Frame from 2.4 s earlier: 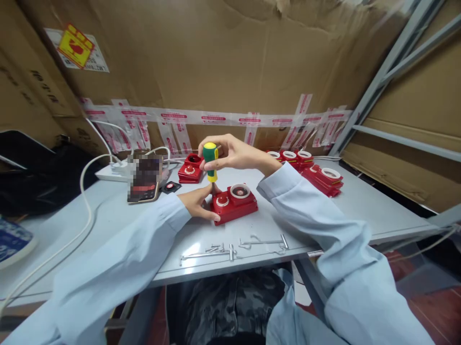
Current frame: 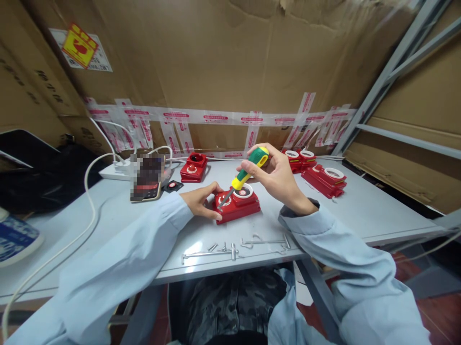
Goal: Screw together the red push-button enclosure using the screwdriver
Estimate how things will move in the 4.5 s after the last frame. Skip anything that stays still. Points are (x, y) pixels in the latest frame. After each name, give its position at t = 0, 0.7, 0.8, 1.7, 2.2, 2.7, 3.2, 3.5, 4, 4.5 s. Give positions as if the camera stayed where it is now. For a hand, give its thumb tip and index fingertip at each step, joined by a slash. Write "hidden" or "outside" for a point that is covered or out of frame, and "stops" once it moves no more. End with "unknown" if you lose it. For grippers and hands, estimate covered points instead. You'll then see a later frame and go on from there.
green and yellow screwdriver: (246, 172) (246, 174) (246, 174) (243, 175) (227, 179) (220, 173) (219, 172) (218, 175) (221, 175) (207, 175)
left hand: (221, 217)/(221, 198) (221, 217)/(222, 197) (221, 217)/(222, 197) (220, 218)/(221, 198) (221, 217)/(224, 197) (221, 217)/(227, 193) (229, 186)/(219, 177) (227, 185)/(219, 181) (230, 187)/(217, 183) (231, 189)/(223, 188)
right hand: (241, 165)/(249, 155) (242, 169)/(249, 160) (241, 169)/(249, 160) (234, 174)/(242, 161) (214, 170)/(218, 159) (207, 170)/(210, 155) (210, 164)/(218, 156) (207, 168)/(210, 159) (206, 169)/(205, 159) (207, 177)/(201, 159)

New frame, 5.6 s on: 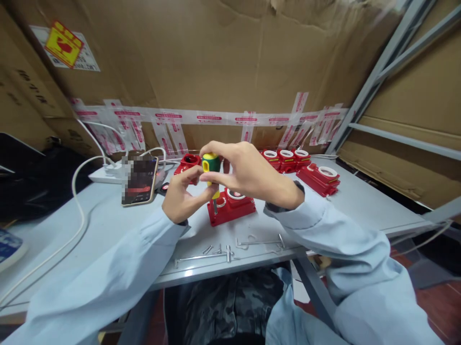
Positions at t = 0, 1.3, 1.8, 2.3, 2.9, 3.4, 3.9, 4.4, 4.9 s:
green and yellow screwdriver: (212, 175) (214, 176) (213, 178) (210, 178) (213, 178) (248, 163) (291, 233) (289, 242) (324, 177)
red push-button enclosure with white ring: (232, 206) (232, 206) (232, 206) (231, 208) (234, 207) (227, 203) (220, 200) stops
right hand: (200, 176)/(200, 160) (198, 171)/(212, 163) (205, 177)/(205, 168) (194, 163)/(209, 160) (198, 174)/(212, 171) (237, 152)/(248, 154) (279, 243)/(275, 238) (286, 243)/(283, 251) (297, 158)/(303, 160)

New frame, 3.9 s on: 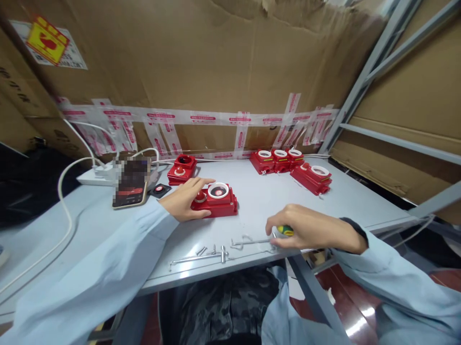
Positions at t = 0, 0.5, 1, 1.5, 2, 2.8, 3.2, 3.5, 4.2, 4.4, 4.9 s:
green and yellow screwdriver: (285, 231) (283, 241) (315, 176) (268, 187) (253, 201) (254, 196) (252, 196) (250, 197) (246, 201) (245, 202) (244, 205)
small metal T-hammer with chain: (259, 241) (258, 242) (262, 234) (276, 228) (276, 229) (276, 228) (276, 229) (276, 230) (276, 231) stops
left hand: (209, 211)/(215, 182) (209, 211)/(215, 184) (210, 212)/(216, 185) (210, 212)/(217, 186) (209, 213)/(215, 186) (208, 212)/(214, 185) (202, 213)/(210, 191) (199, 211)/(206, 188) stops
right hand: (274, 241)/(269, 237) (281, 241)/(277, 249) (289, 157)/(295, 159) (257, 194)/(257, 195) (250, 207)/(247, 206) (250, 204)/(247, 205) (246, 203)/(240, 204) (241, 203)/(235, 203) (238, 208)/(233, 209) stops

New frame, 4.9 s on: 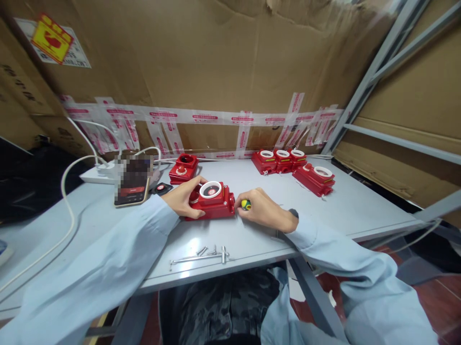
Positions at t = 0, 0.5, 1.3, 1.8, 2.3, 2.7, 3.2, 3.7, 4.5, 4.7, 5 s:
green and yellow screwdriver: (246, 205) (243, 207) (250, 201) (255, 194) (251, 199) (261, 185) (272, 183) (271, 203) stops
right hand: (241, 209)/(233, 212) (240, 210)/(235, 213) (242, 205)/(237, 208) (242, 195)/(235, 195) (237, 203)/(236, 206) (246, 182)/(244, 183) (273, 165)/(276, 162) (272, 208)/(275, 205) (274, 210)/(273, 207) (273, 211)/(273, 208) (275, 212)/(276, 202)

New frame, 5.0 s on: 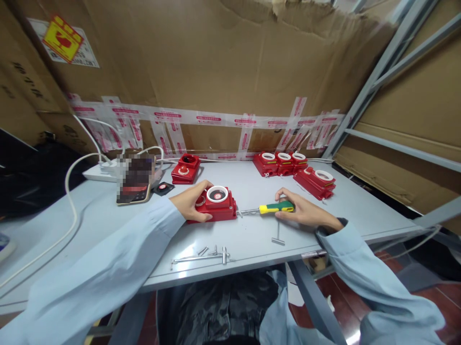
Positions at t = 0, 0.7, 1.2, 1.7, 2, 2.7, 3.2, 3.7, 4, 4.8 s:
green and yellow screwdriver: (272, 208) (271, 209) (270, 207) (269, 207) (269, 206) (270, 206) (270, 206) (287, 190) (335, 177) (278, 206)
small metal T-hammer with chain: (278, 231) (278, 231) (278, 231) (278, 231) (278, 231) (278, 231) (278, 231) (278, 231) (278, 231) (256, 221)
left hand: (210, 215)/(214, 192) (222, 215)/(235, 201) (222, 217)/(238, 212) (222, 216)/(237, 212) (227, 216)/(236, 214) (227, 216)/(236, 214) (226, 215)/(234, 214) (226, 216)/(235, 213) (223, 216)/(235, 214) (224, 213)/(234, 212)
right hand: (276, 214)/(276, 204) (272, 205)/(275, 212) (271, 210)/(274, 207) (266, 196)/(281, 212) (263, 198)/(277, 209) (273, 211)/(273, 204) (270, 201)/(277, 210) (290, 184)/(292, 190) (313, 176)/(320, 177) (273, 214)/(273, 215)

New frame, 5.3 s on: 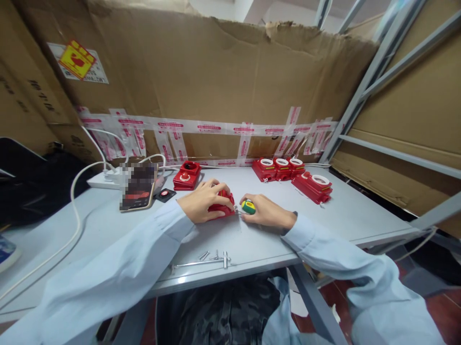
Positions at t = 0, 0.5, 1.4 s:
green and yellow screwdriver: (248, 207) (265, 200) (248, 193)
red push-button enclosure with white ring: (220, 204) (231, 205) (229, 207)
left hand: (224, 212)/(233, 210) (236, 215)/(245, 214) (190, 187)/(195, 177)
right hand: (244, 214)/(242, 207) (263, 209)/(257, 208) (236, 208)/(232, 192)

